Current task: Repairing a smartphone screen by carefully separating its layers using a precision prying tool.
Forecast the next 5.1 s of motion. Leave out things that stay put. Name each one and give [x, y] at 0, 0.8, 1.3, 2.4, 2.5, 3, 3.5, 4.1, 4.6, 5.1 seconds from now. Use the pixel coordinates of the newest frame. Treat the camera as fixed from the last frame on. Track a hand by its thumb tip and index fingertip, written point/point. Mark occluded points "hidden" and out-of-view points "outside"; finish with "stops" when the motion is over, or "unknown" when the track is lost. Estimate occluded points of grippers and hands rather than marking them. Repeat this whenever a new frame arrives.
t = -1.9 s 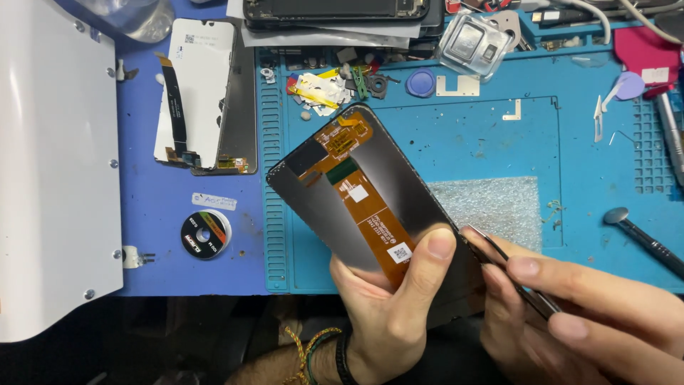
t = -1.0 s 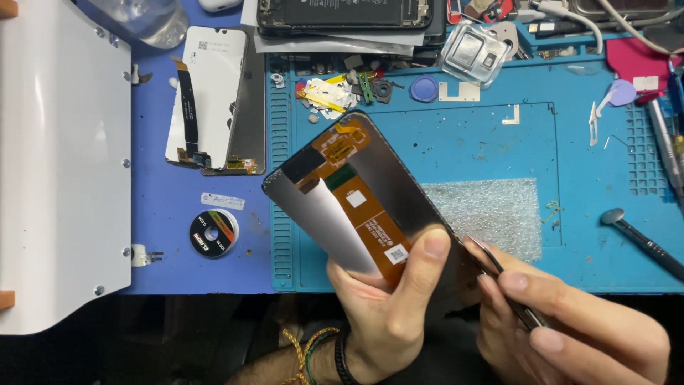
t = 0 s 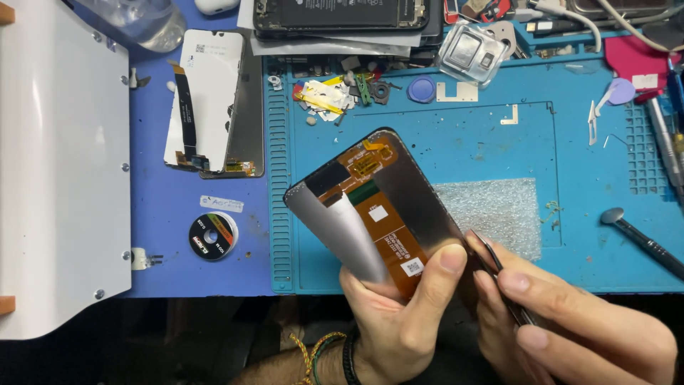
dark phone display panel with orange flex cable: [393, 235] [387, 233] [415, 243] [409, 253] [397, 252] [417, 257] [428, 273] [432, 306] [434, 311] [430, 301]
black curved tweezers: [511, 302] [505, 292] [562, 325] [547, 315] [546, 328] [552, 320] [550, 328] [552, 368] [549, 369] [548, 362]
left hand: [455, 250]/[458, 253] [449, 248]/[456, 243] [403, 226]/[415, 251] [423, 221]/[432, 220] [421, 221]/[429, 224] [437, 229]/[444, 221] [452, 252]/[458, 233] [461, 286]/[469, 269] [462, 292]/[471, 265] [460, 285]/[468, 261]
right hand: [538, 319]/[491, 251] [485, 323]/[489, 251] [473, 251]/[515, 292] [461, 240]/[492, 284] [470, 252]/[495, 300] [478, 248]/[497, 298] [481, 261]/[505, 299] [486, 290]/[511, 335] [478, 284]/[507, 331] [480, 282]/[504, 325]

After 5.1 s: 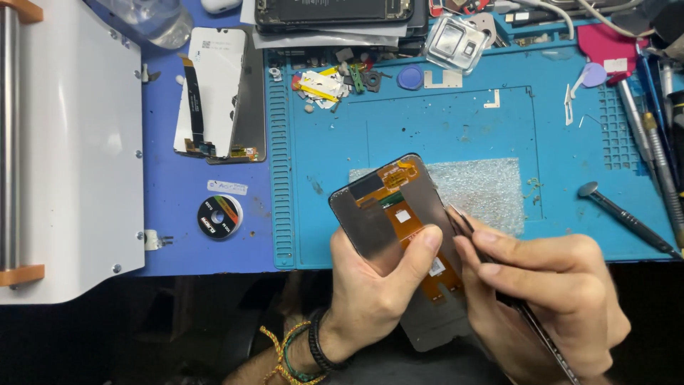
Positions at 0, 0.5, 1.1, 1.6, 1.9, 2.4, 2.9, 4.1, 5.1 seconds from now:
dark phone display panel with orange flex cable: [414, 251] [420, 257] [418, 257] [422, 266] [423, 270] [421, 271] [422, 271] [421, 270] [413, 262]
black curved tweezers: [517, 299] [515, 293] [515, 294] [515, 288] [512, 288] [515, 283] [514, 281] [520, 270] [560, 262]
left hand: [439, 235]/[447, 215] [441, 237]/[450, 218] [432, 240]/[436, 207] [415, 208]/[415, 181] [414, 209]/[406, 217] [412, 208]/[401, 219] [416, 211]/[401, 222] [416, 210]/[403, 222] [404, 202]/[392, 215]
right hand: [460, 236]/[480, 271] [455, 233]/[479, 268] [448, 237]/[487, 268] [445, 231]/[474, 263] [447, 233]/[473, 267] [459, 230]/[470, 262] [456, 221]/[467, 260] [451, 204]/[473, 249] [487, 222]/[546, 231]

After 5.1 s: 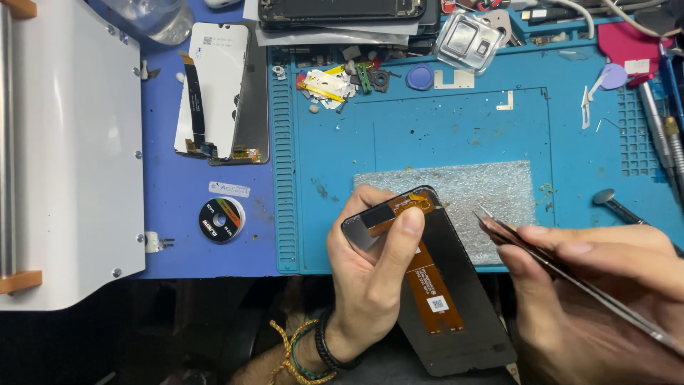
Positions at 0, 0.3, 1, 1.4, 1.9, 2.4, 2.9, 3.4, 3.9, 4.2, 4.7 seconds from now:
dark phone display panel with orange flex cable: [425, 278] [424, 278] [437, 284] [442, 293] [445, 296] [435, 288] [434, 283] [432, 283] [436, 283] stops
black curved tweezers: [582, 282] [576, 250] [578, 258] [581, 268] [584, 265] [581, 277] [570, 255] [568, 265] [568, 258] [568, 253] [575, 263]
left hand: [417, 215]/[404, 227] [415, 216]/[400, 228] [431, 228]/[412, 230] [436, 231]/[418, 236] [439, 234]/[422, 235] [429, 229]/[411, 234] [426, 221]/[410, 234] [425, 221]/[413, 229] [428, 223]/[414, 232] stops
right hand: [503, 236]/[568, 250] [509, 227]/[556, 224] [504, 225]/[561, 240] [508, 218]/[558, 258] [508, 225]/[556, 266] [505, 229]/[558, 274] [491, 218]/[543, 242] [494, 226]/[543, 258] [489, 219]/[544, 245] [495, 215]/[545, 240] [502, 220]/[548, 253]

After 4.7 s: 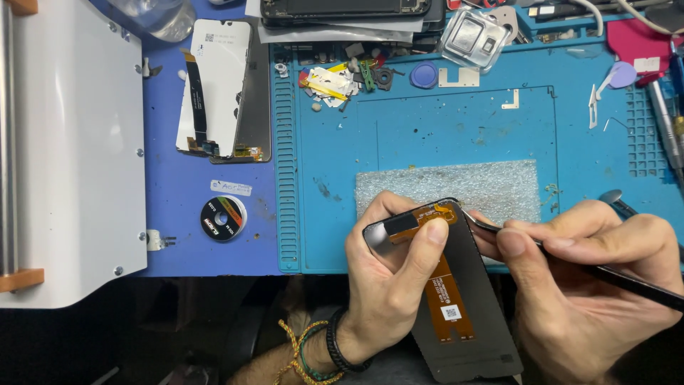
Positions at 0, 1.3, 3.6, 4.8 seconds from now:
dark phone display panel with orange flex cable: [441, 287] [441, 293] [418, 222] [393, 250]
black curved tweezers: [582, 265] [553, 204] hidden [621, 229]
left hand: [438, 225]/[423, 232] [451, 233]/[436, 242] [357, 144]/[346, 125] [411, 226]/[416, 176]
right hand: [508, 220]/[555, 255] [475, 210]/[476, 211] [641, 293]/[615, 273] [541, 220]/[534, 213]

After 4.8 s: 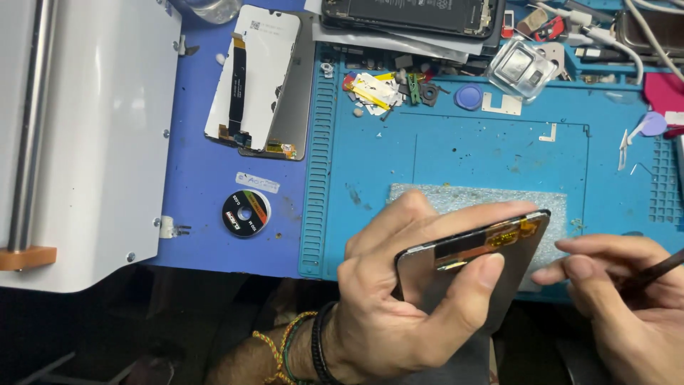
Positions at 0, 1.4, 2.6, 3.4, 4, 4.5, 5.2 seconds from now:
dark phone display panel with orange flex cable: [470, 276] [487, 222] [455, 266] [432, 321] [499, 256] [500, 289] [272, 286]
black curved tweezers: [652, 273] [679, 256] outside [565, 335] [634, 278] [598, 298] [585, 218]
translucent foam sheet: [479, 201] [479, 201] [479, 201] [479, 201] [479, 201] [479, 201] [479, 245]
left hand: [493, 254]/[505, 205] [429, 193]/[408, 164] [472, 285]/[446, 236] [459, 345]/[443, 383] [482, 352]/[463, 259] [501, 277]/[560, 240] [320, 304]/[289, 224]
right hand: [571, 255]/[563, 246] [588, 252]/[604, 266] outside/[647, 198] [517, 346]/[525, 356] [591, 283]/[578, 293] [559, 303]/[570, 328] [531, 286]/[589, 199]

